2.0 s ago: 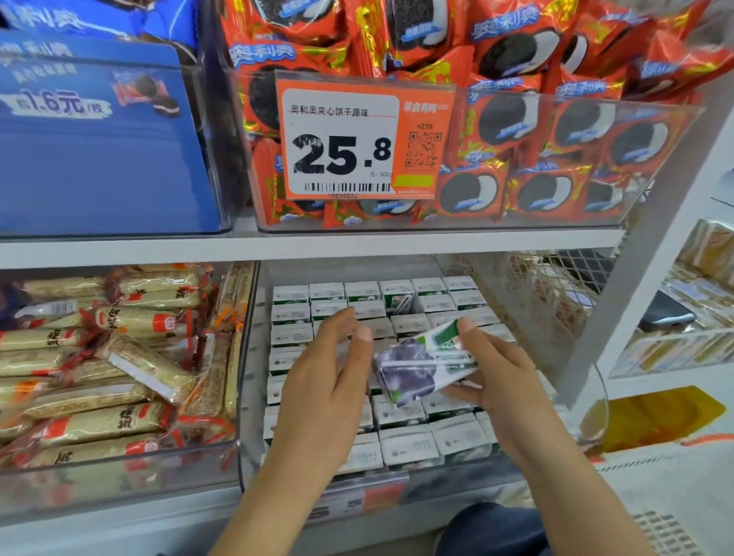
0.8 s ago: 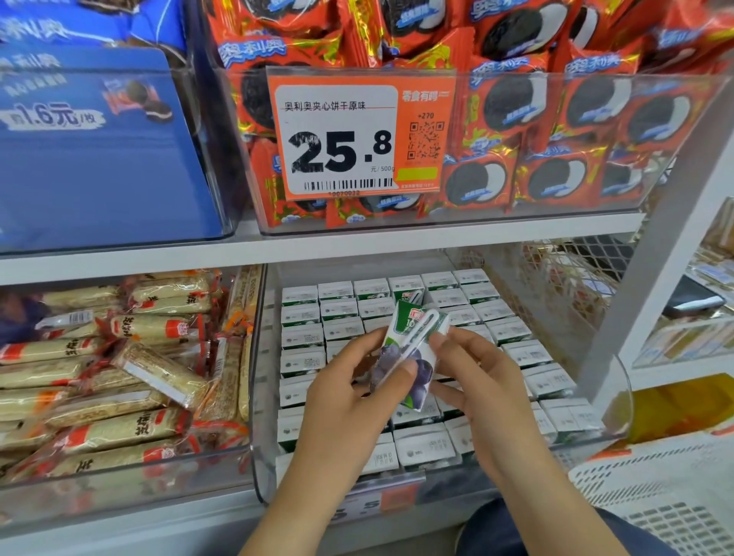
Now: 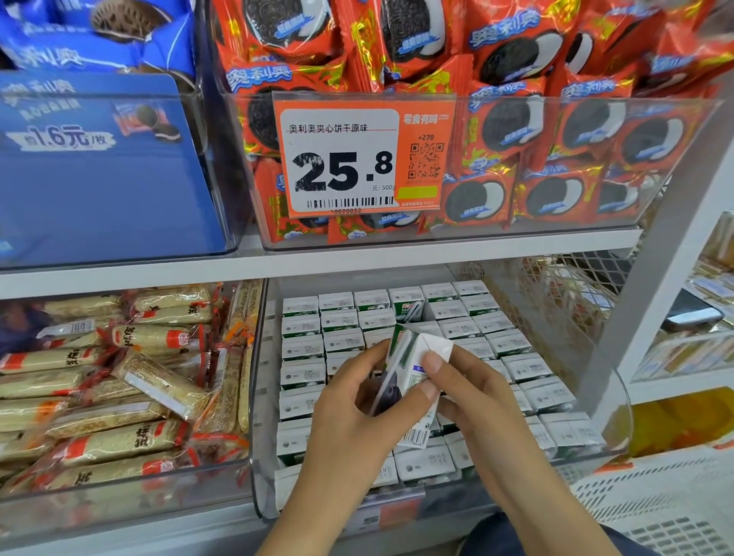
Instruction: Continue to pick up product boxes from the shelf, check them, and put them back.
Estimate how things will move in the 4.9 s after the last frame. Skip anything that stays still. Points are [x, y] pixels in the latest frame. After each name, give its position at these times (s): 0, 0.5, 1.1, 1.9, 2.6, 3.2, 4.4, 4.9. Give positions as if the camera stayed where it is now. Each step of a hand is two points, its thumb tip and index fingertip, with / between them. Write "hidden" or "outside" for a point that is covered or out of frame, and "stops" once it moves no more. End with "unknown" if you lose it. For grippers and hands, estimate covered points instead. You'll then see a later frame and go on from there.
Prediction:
small grape juice carton: [411, 384] [426, 374] [414, 362] [389, 359] [405, 359] [410, 372] [411, 366] [426, 302]
left hand: [443, 395]/[424, 338] [447, 391]/[429, 343] [409, 398]/[406, 334] [409, 378]/[389, 337] [394, 378]/[377, 314] [368, 352]/[392, 329] [415, 376]/[392, 325] [394, 384]/[364, 337]
right hand: [424, 359]/[403, 338] [421, 368]/[430, 336] [402, 399]/[422, 327] [413, 364]/[410, 344] [415, 386]/[433, 339] [413, 399]/[444, 337] [422, 382]/[428, 314] [423, 324]/[427, 283]

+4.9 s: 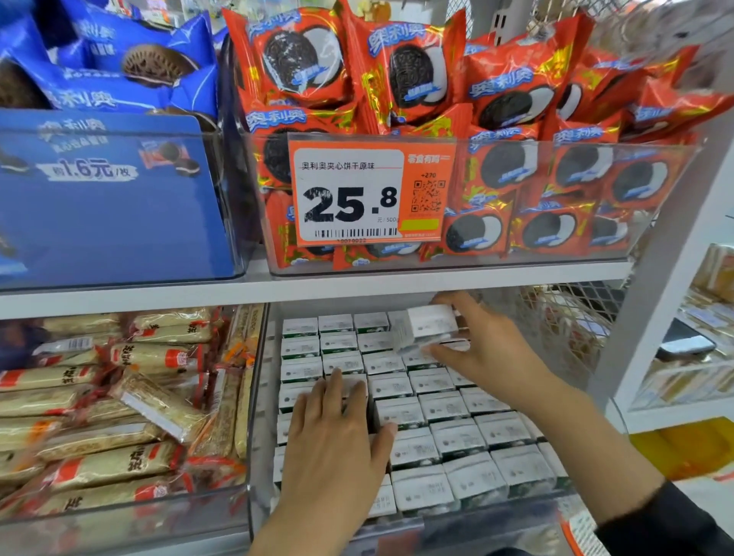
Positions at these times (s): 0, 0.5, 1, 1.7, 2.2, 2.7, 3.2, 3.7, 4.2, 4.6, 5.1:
small grape juice carton: [427, 328] [418, 318] [415, 339] stops
small grape juice carton: [420, 358] [420, 358] [420, 358] [419, 355] [444, 340] [421, 412] [430, 409] [408, 393] [409, 402] [400, 404] [408, 384]
left hand: [393, 409]/[364, 360] [392, 411]/[364, 364] [393, 413]/[365, 365] [394, 411]/[364, 364] [391, 407]/[366, 363] [424, 412]/[420, 385] [445, 430]/[424, 366] [419, 400]/[409, 368] [443, 431]/[415, 370] [428, 406]/[408, 379] [395, 394]/[407, 362]
right hand: [422, 348]/[427, 307] [417, 327]/[412, 282] [419, 341]/[410, 326] [404, 358]/[402, 338] [460, 333]/[453, 304] [454, 375]/[425, 363] [427, 409]/[423, 357] [419, 398]/[415, 352] [413, 394]/[418, 378] [401, 400]/[390, 384] [393, 425]/[415, 381]

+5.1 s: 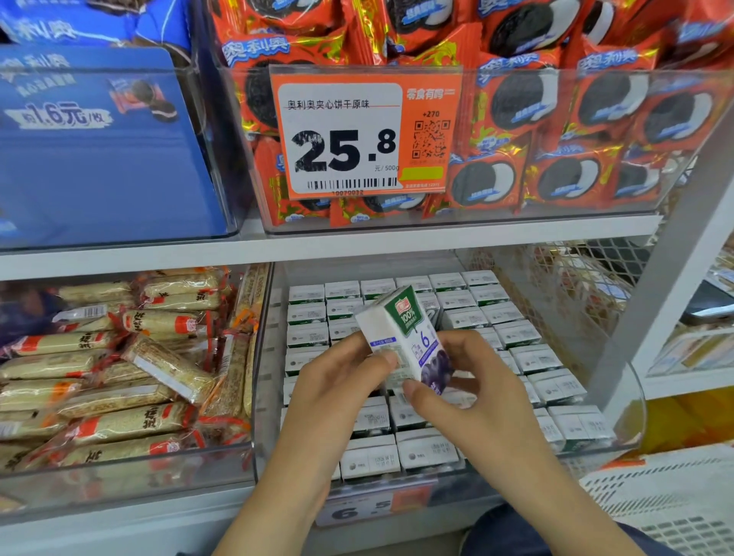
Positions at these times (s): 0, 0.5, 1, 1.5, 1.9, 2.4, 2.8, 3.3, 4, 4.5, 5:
small grape juice carton: [406, 342] [397, 341] [384, 343] [422, 359] [450, 333] [428, 356] [415, 382] [439, 278] [425, 320] stops
small grape juice carton: [438, 344] [438, 344] [438, 344] [438, 344] [438, 344] [438, 344] [438, 344] [438, 344] [438, 344] [435, 345] [448, 328]
left hand: [397, 355]/[410, 323] [407, 358]/[408, 315] [354, 324]/[374, 320] [388, 348]/[419, 345] [400, 344]/[407, 329] [434, 378]/[413, 332] [415, 391]/[426, 340] [401, 365]/[371, 322] [397, 366]/[370, 321] stops
right hand: [396, 387]/[419, 344] [401, 388]/[428, 329] [392, 393]/[428, 318] [394, 381]/[432, 321] [447, 335]/[475, 301] [462, 338]/[448, 319] [424, 396]/[417, 325] [448, 293]/[452, 253] [438, 321]/[427, 302] [430, 346]/[412, 323] [443, 339]/[439, 310]

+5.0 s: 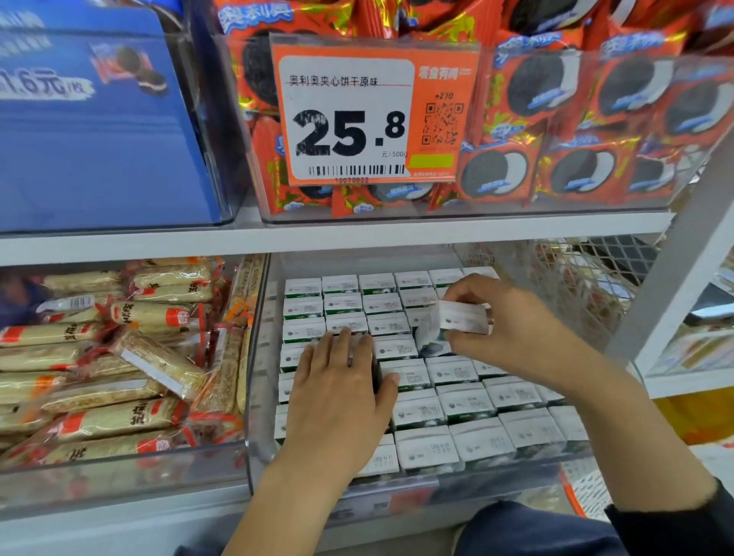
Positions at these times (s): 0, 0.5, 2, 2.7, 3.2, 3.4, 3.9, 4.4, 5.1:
small grape juice carton: [451, 326] [440, 375] [426, 349] [416, 347] [408, 340] [403, 347] [402, 347] [437, 375] [423, 335]
left hand: [394, 362]/[368, 316] [445, 368]/[447, 333] [439, 393]/[425, 332] [456, 409]/[434, 336] [401, 354]/[394, 316] [405, 352]/[390, 313] [392, 343]/[406, 331] [406, 351]/[430, 342] [383, 346]/[386, 299]
right hand: [445, 336]/[441, 306] [474, 349]/[449, 339] [439, 366]/[429, 319] [428, 391]/[427, 298] [424, 381]/[443, 319] [423, 381]/[443, 314] [414, 387]/[438, 307] [400, 405]/[432, 321] [446, 365]/[461, 317]

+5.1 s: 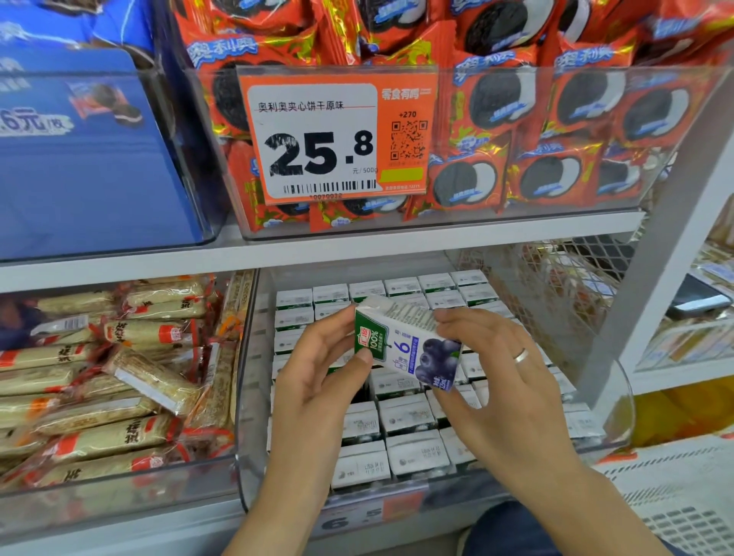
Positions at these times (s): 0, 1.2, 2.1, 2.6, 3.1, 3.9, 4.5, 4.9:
small grape juice carton: [407, 342] [415, 324] [422, 344] stops
small grape juice carton: hidden [441, 371] [441, 372] [459, 353] [466, 325] [459, 350] [447, 378] [451, 389]
left hand: [369, 353]/[368, 308] [425, 332]/[429, 297] [438, 380]/[436, 357] [465, 342]/[453, 329] [440, 286]/[445, 307] [467, 383]/[456, 305] [454, 411]/[434, 349] [463, 440]/[454, 362]
right hand: [432, 369]/[442, 322] [483, 379]/[474, 353] [487, 365]/[475, 350] [485, 353]/[471, 339] [434, 366]/[458, 298] [443, 386]/[441, 318] [445, 422]/[443, 347] [455, 427]/[450, 356]

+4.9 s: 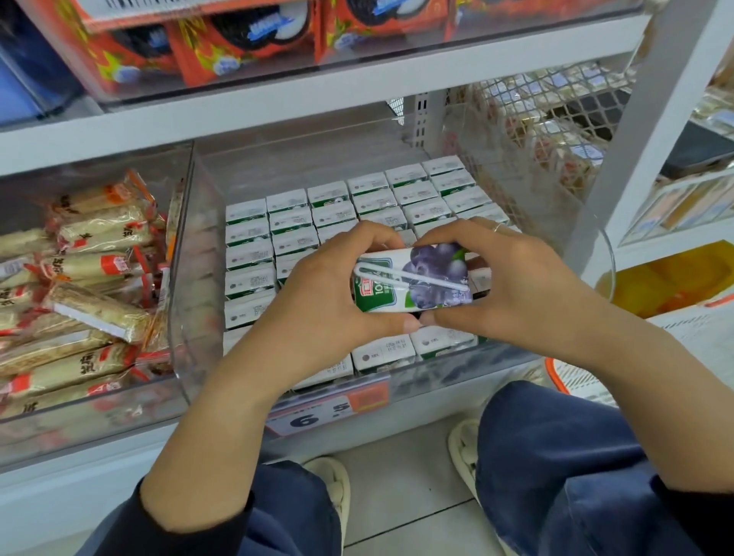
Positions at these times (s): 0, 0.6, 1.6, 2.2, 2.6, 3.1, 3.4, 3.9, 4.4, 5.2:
small grape juice carton: [411, 279] [411, 243] [377, 231] [390, 249] [378, 264] [408, 236] [434, 201] [405, 234] [408, 235] [404, 266]
left hand: [426, 329]/[411, 248] [424, 301]/[404, 230] [339, 190]/[367, 213] [381, 251]/[376, 226] [379, 299]/[363, 233] [407, 272]/[392, 215] [360, 271]/[322, 226] stops
right hand: [419, 318]/[410, 245] [385, 294]/[402, 203] [422, 262]/[392, 243] [409, 299]/[404, 230] [410, 283]/[395, 222] [437, 220]/[427, 200] [429, 170]/[453, 158] [376, 217]/[417, 197] [364, 237]/[417, 212] [418, 298]/[415, 278]

